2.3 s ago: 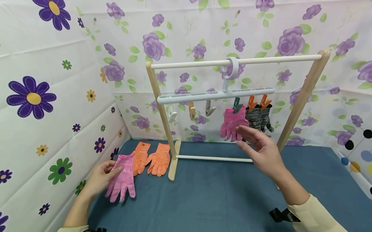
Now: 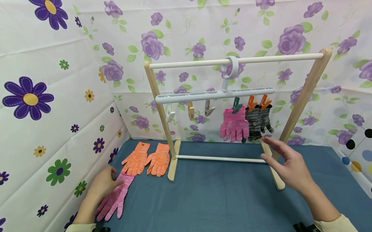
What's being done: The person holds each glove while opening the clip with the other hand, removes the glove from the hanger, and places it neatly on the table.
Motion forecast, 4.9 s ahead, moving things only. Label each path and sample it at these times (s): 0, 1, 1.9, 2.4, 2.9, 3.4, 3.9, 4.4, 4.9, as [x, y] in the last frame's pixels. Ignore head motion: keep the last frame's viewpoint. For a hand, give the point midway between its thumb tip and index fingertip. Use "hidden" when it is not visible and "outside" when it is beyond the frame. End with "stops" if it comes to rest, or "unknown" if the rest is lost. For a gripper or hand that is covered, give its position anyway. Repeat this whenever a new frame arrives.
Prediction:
left hand: [120, 175] [152, 156] [180, 144] [195, 137] [210, 131] [220, 124] [227, 122] stops
right hand: [258, 145] [264, 142] [265, 137] [265, 134] [262, 132] [257, 126] [249, 122] [244, 117] [241, 115]

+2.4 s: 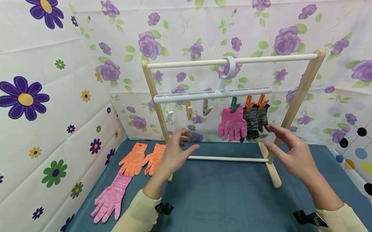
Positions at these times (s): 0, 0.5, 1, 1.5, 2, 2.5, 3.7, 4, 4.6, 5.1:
pink knit glove: [232, 124] [232, 124] [232, 124] [234, 124] [234, 125] [235, 130] [236, 139] stops
left hand: [193, 137] [207, 130] [217, 124] [225, 122] [226, 122] [226, 124] [228, 128] stops
right hand: [262, 134] [259, 131] [254, 126] [246, 121] [241, 117] [238, 114] [233, 106] stops

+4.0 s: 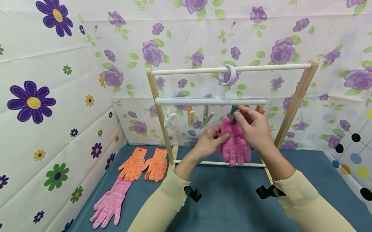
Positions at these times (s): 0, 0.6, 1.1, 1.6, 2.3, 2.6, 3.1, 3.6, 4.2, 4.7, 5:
pink knit glove: [235, 143] [235, 143] [234, 144] [232, 145] [227, 148] [223, 149] [218, 150] [209, 154] [200, 158] [192, 160] [188, 161]
left hand: [228, 133] [227, 133] [227, 135] [225, 137] [220, 139] [217, 139] [212, 143] [204, 146] [194, 150] [187, 151] [183, 152]

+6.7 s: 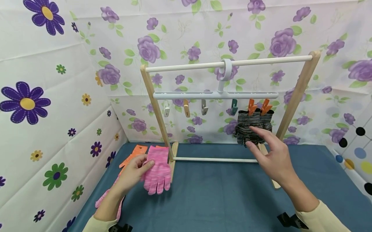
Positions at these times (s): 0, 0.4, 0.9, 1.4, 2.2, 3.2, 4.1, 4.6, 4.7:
pink knit glove: [158, 170] [153, 173] [148, 181] [146, 190] [147, 196] [146, 199] [141, 199] stops
left hand: [154, 161] [148, 166] [144, 172] [144, 180] [147, 184] [143, 186] [149, 173] [160, 161] [162, 160]
right hand: [245, 135] [248, 140] [250, 148] [254, 153] [256, 155] [260, 157] [266, 154] [269, 151] [269, 150]

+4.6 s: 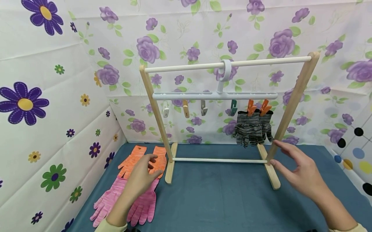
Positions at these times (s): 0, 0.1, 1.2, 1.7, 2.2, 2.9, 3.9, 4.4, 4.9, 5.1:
grey and black striped glove: [248, 128] [248, 128] [248, 128] [248, 128] [248, 128] [248, 128] [248, 135] [248, 140] stops
left hand: [159, 162] [161, 161] [189, 144] [203, 139] [216, 133] [233, 122] [239, 127] [238, 131] stops
right hand: [268, 151] [268, 150] [268, 141] [266, 135] [263, 130] [258, 124] [252, 116] [251, 114] [248, 112] [248, 110]

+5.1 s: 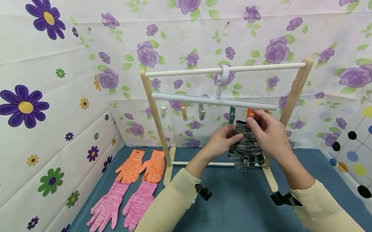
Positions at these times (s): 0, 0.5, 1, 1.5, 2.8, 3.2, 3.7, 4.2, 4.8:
grey and black striped glove: [246, 146] [246, 147] [245, 146] [244, 148] [227, 155] [221, 157] [214, 158] [208, 160] [200, 164]
left hand: [236, 136] [236, 138] [236, 138] [235, 140] [218, 148] [212, 149] [207, 151] [200, 153] [192, 156]
right hand: [246, 114] [244, 114] [244, 114] [245, 113] [252, 113] [252, 113] [252, 113] [254, 116] [257, 121]

